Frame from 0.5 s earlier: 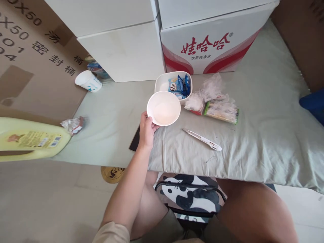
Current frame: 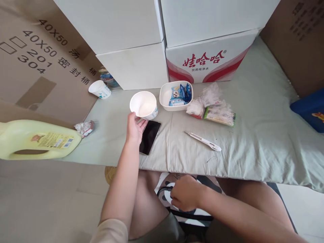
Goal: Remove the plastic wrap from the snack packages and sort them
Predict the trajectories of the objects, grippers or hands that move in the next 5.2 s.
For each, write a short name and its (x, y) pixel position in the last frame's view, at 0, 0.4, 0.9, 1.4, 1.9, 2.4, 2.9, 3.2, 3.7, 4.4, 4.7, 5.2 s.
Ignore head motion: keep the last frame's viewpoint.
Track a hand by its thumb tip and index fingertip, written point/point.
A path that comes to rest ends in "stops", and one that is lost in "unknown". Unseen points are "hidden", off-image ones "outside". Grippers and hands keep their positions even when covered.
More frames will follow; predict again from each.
red snack packet: (195, 109) (195, 109) (199, 106) (173, 120) (185, 139) (185, 141) (194, 138) (192, 135) (176, 124) (182, 126) (183, 127) (164, 118)
clear plastic wrap sheet: (195, 107) (195, 107) (199, 104) (175, 122) (189, 142) (188, 140) (198, 137) (193, 133) (178, 122) (184, 125) (185, 125) (166, 116)
white utility knife: (204, 141) (204, 141) (204, 141) (204, 141) (204, 141) (204, 141) (203, 140) (202, 139) (201, 137) (192, 137) (193, 135) (192, 135)
right hand: (174, 200)/(180, 203) (182, 201)/(182, 195) (182, 200)/(180, 193) (204, 151)/(202, 157) (193, 140)/(195, 140) (201, 140)/(200, 130) (200, 138)/(205, 129) (196, 137)/(200, 133) (205, 139)/(205, 137) (191, 143)/(194, 144) (195, 140)/(200, 142) (196, 139)/(200, 143)

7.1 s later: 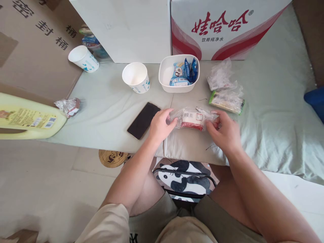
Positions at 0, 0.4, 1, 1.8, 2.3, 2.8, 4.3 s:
white paper bowl with blue print: hidden hidden (106, 105) (106, 105) (106, 105) (106, 105) (134, 32)
red snack packet: (192, 119) (190, 121) (190, 121) (190, 126) (198, 126) (213, 112) (173, 69)
clear plastic wrap sheet: (188, 118) (190, 118) (193, 127) (184, 147) (176, 144) (183, 146) (177, 149)
left hand: (174, 119)/(175, 112) (167, 112)/(169, 114) (160, 121)/(160, 127) (177, 131)/(182, 123) (171, 113)/(172, 116) (170, 118)/(175, 119) (166, 123)/(173, 123)
right hand: (208, 122)/(209, 117) (218, 121)/(216, 114) (232, 128)/(225, 133) (197, 132)/(192, 125) (191, 130)/(188, 120) (205, 111)/(205, 108) (149, 57)/(143, 41)

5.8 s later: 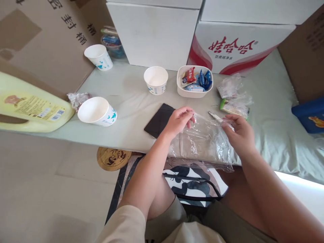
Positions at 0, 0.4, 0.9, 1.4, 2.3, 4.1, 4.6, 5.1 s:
clear plastic wrap sheet: (204, 142) (227, 138) (211, 133) (209, 131) (223, 131) (239, 131) (244, 134) (244, 137)
left hand: (194, 113)/(194, 116) (204, 127)/(197, 111) (197, 106)/(186, 99) (193, 120)/(192, 113) (191, 105)/(185, 108) (259, 97)/(260, 101) (265, 97)/(260, 100) (264, 100)/(260, 104)
right hand: (222, 124)/(227, 117) (261, 115)/(269, 111) (237, 139)/(237, 122) (239, 134)/(234, 129) (270, 131)/(274, 131) unknown

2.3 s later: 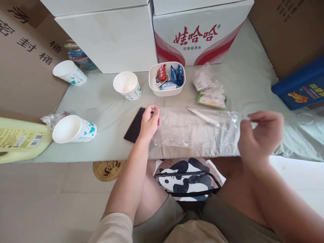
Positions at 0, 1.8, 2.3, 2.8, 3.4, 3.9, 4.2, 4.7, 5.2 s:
clear plastic wrap sheet: (195, 130) (209, 127) (215, 129) (215, 133) (193, 135) (188, 152) (197, 156) (196, 122) (191, 128)
left hand: (162, 107)/(158, 111) (218, 90)/(220, 94) (221, 91)/(224, 92) (222, 93)/(222, 97) (177, 104)/(175, 110) (185, 126)/(180, 129) (171, 115)/(171, 112) (198, 128)/(195, 120) (186, 123)/(181, 122)

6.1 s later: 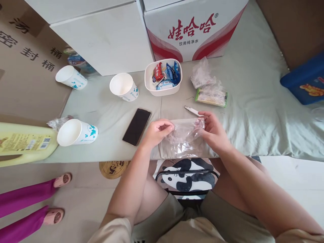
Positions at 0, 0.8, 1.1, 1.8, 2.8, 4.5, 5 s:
clear plastic wrap sheet: (182, 137) (182, 125) (182, 126) (184, 120) (178, 122) hidden hidden
plastic-wrapped dark red snack: (59, 123) (59, 123) (59, 123) (59, 123) (59, 123) (59, 123) (81, 114)
left hand: (176, 127)/(174, 128) (174, 125)/(173, 119) (170, 122)/(169, 121) (166, 118)/(160, 117) (181, 122)/(172, 113) (74, 95)/(71, 95) unknown
right hand: (194, 128)/(197, 116) (193, 124)/(195, 127) (199, 122)/(199, 122) (197, 122)/(200, 121) (181, 121)/(184, 112) (177, 127)/(177, 125) (178, 126)/(179, 125)

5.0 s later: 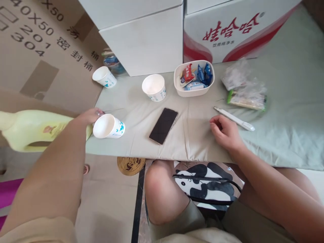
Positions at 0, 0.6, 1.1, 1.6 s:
plastic-wrapped dark red snack: (122, 107) (193, 87) (220, 107) (220, 114)
right hand: (211, 125)/(210, 125) (215, 123)/(215, 124) (213, 124)/(218, 105) (219, 123)/(226, 114)

